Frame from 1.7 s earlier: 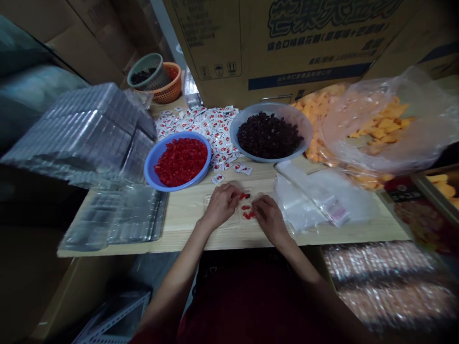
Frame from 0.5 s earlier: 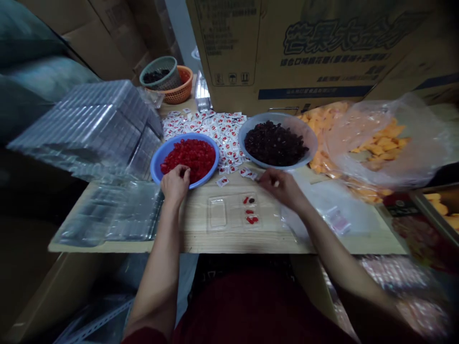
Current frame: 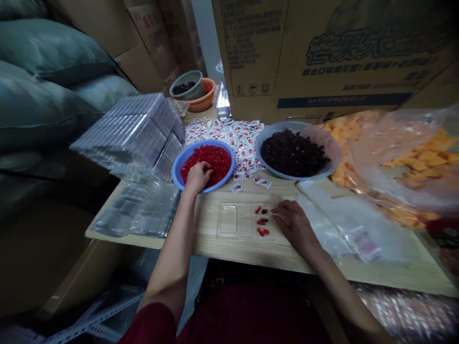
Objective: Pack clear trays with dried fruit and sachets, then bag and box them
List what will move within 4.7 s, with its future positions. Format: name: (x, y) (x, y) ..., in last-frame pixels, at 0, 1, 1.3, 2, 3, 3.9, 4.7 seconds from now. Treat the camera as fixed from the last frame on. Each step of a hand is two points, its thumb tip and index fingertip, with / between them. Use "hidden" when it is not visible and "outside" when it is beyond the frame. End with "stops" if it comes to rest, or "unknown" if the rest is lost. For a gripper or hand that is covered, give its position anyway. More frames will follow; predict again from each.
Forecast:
white and red sachet: (236, 188) (236, 188) (259, 227) (267, 226) (238, 211) (241, 205) (241, 205)
white and red sachet: (265, 183) (277, 191) (288, 213) (268, 229) (272, 228) (241, 223) (243, 222)
left hand: (210, 171)/(211, 168) (237, 207)/(244, 202) (258, 232)/(257, 221) (259, 228)/(260, 220) (235, 207)/(244, 205) (239, 218)/(243, 218) (207, 200)/(207, 191)
right hand: (276, 214)/(271, 215) (276, 192)/(273, 190) (285, 212)/(284, 210) (266, 232)/(274, 226) (275, 231)/(270, 222) (258, 242)/(252, 238) (283, 238)/(277, 226)

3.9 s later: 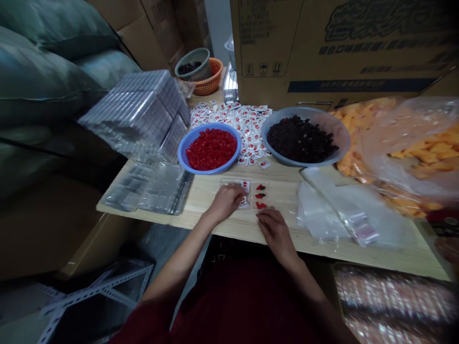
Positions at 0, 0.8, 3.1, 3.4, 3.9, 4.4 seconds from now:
orange dried mango piece: hidden hidden (453, 152) (261, 183) (227, 200) (227, 208)
left hand: (242, 198)/(246, 199) (214, 177)/(213, 169) (242, 183)/(239, 179) (243, 190)/(243, 182) (221, 203)/(224, 195) (223, 205)/(225, 204)
right hand: (260, 221)/(254, 217) (284, 217)/(279, 206) (435, 147)/(445, 151) (267, 182)/(269, 182) (232, 197)/(227, 196) (228, 207)/(222, 211)

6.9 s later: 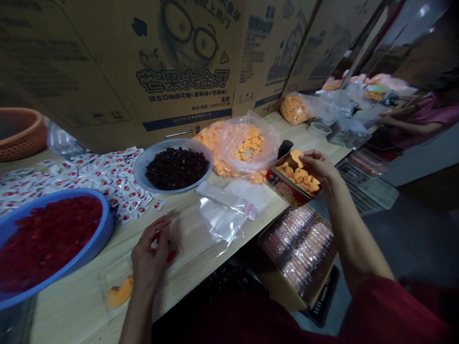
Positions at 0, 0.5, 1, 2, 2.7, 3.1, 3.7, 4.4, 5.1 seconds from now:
clear plastic tray lid: hidden hidden hidden hidden hidden hidden outside outside (128, 297)
orange dried mango piece: (296, 157) (114, 251) (96, 285) (112, 281) (109, 287) (117, 284) (128, 279) stops
left hand: (171, 226)/(171, 221) (97, 258)/(95, 247) (93, 288)/(95, 287) (92, 288)/(97, 297) (97, 302)/(100, 298) (99, 305)/(108, 282) outside outside outside/(71, 332)
right hand: (296, 158)/(303, 157) (112, 256)/(125, 241) (98, 287)/(107, 273) (112, 279)/(107, 277) (112, 281)/(116, 284) (116, 284)/(112, 288) (160, 279)/(152, 277) (159, 296)/(150, 296) (165, 273)/(167, 260)

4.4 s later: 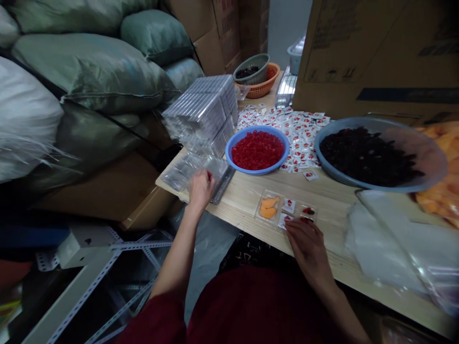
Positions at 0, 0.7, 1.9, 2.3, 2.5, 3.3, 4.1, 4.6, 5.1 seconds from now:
clear compartment tray: (287, 213) (287, 213) (301, 229) (293, 218) (279, 206) (281, 201) (298, 213) (323, 230) (329, 236)
clear plastic tray lid: (214, 179) (287, 218) (299, 228) (291, 217) (278, 204) (280, 200) (297, 212) (321, 228) (327, 234)
white and red sachet: (289, 204) (289, 204) (302, 219) (291, 207) (275, 196) (276, 194) (294, 201) (318, 217) (322, 225)
white and red sachet: (285, 221) (285, 221) (299, 240) (296, 229) (282, 213) (283, 211) (302, 223) (325, 240) (328, 248)
orange dried mango piece: (268, 212) (268, 212) (275, 227) (272, 226) (261, 217) (263, 214) (278, 223) (298, 236) (302, 241)
orange dried mango piece: (270, 203) (270, 203) (277, 213) (269, 212) (257, 203) (258, 201) (273, 208) (293, 219) (297, 226)
clear plastic packaging bag: hidden hidden hidden hidden (416, 247) (416, 247) (408, 251) (414, 251) (397, 247)
dark dried fruit piece: hidden hidden hidden (316, 222) (300, 204) (301, 200) (324, 213) (347, 232) hidden
left hand: (212, 178)/(213, 178) (257, 206)/(259, 204) (280, 221)/(277, 207) (281, 222)/(276, 210) (269, 212)/(266, 201) (269, 210)/(267, 198) (285, 218)/(282, 205) (309, 231)/(301, 217) (315, 238)/(304, 221)
right hand: (291, 236)/(285, 228) (313, 231)/(311, 222) (333, 237)/(337, 217) (359, 245)/(362, 231) (360, 257)/(359, 247) (356, 248)/(368, 245) (367, 242)/(369, 251) (376, 247)/(379, 254) (368, 245)/(366, 247)

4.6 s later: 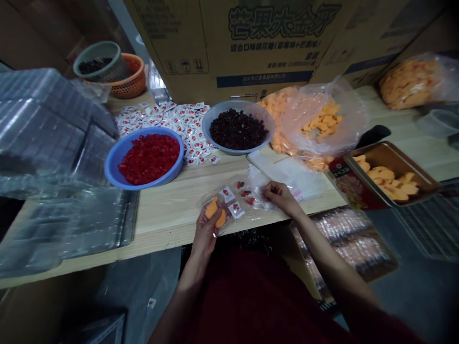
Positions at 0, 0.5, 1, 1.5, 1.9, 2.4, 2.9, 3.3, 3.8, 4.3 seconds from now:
clear compartment tray: (231, 203) (235, 205) (234, 205) (237, 205) (238, 203) (243, 202) (241, 199) (242, 200) (246, 201) (271, 193)
clear plastic tray lid: (231, 202) (235, 204) (235, 204) (237, 204) (238, 202) (243, 201) (241, 198) (242, 199) (246, 200) (270, 192)
white and red sachet: (227, 194) (230, 199) (232, 196) (234, 198) (236, 195) (238, 194) (236, 193) (239, 194) hidden hidden
white and red sachet: (236, 209) (238, 214) (239, 212) (241, 214) (243, 211) (248, 210) (247, 205) (248, 207) hidden hidden
orange dried mango piece: (220, 219) (223, 222) (222, 220) (225, 220) (228, 219) (231, 218) (233, 216) (235, 216) (242, 215) hidden
orange dried mango piece: (212, 207) (215, 212) (216, 209) (218, 209) (220, 208) (223, 207) (223, 206) (226, 205) (235, 202) (254, 194)
clear plastic packaging bag: (267, 187) (261, 190) (259, 188) (257, 190) (260, 190) (266, 191) (262, 192) (257, 190) (251, 195) (278, 189)
left hand: (223, 210)/(217, 201) (227, 214)/(219, 204) (226, 212)/(220, 202) (228, 212)/(222, 202) (229, 210)/(223, 201) (233, 208)/(227, 202) (232, 206)/(226, 202) (236, 207)/(229, 200) (243, 210)/(241, 202) (260, 204)/(261, 199)
right hand: (263, 193)/(266, 195) (260, 194)/(260, 196) (260, 191)/(260, 192) (256, 192)/(255, 194) (255, 193)/(252, 195) (275, 205)/(273, 208) (262, 213)/(258, 209) (251, 190)/(251, 190) (244, 194)/(244, 199) (259, 188)/(257, 192)

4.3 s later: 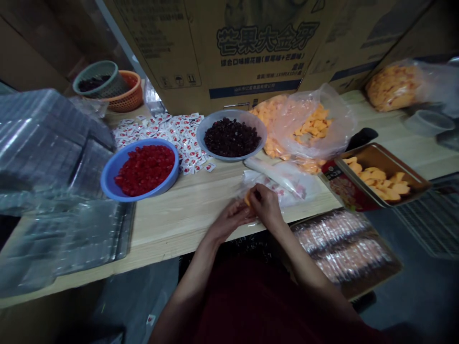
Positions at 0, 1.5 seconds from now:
clear plastic packaging bag: (267, 195) (258, 203)
left hand: (254, 209)/(255, 204) (235, 214)/(245, 201)
right hand: (253, 193)/(251, 197) (271, 184)/(271, 170)

